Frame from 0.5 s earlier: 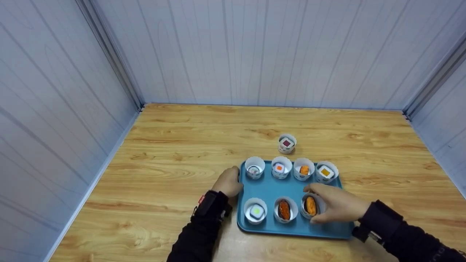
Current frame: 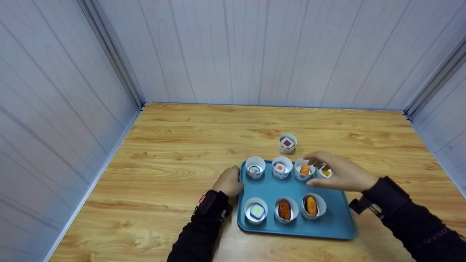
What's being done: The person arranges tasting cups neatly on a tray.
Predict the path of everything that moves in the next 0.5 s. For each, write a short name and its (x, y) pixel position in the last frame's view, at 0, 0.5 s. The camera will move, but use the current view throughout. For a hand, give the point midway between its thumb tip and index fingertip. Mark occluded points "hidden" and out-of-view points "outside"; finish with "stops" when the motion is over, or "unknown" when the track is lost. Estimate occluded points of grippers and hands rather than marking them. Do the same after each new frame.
right hand: (303, 170) (289, 136)

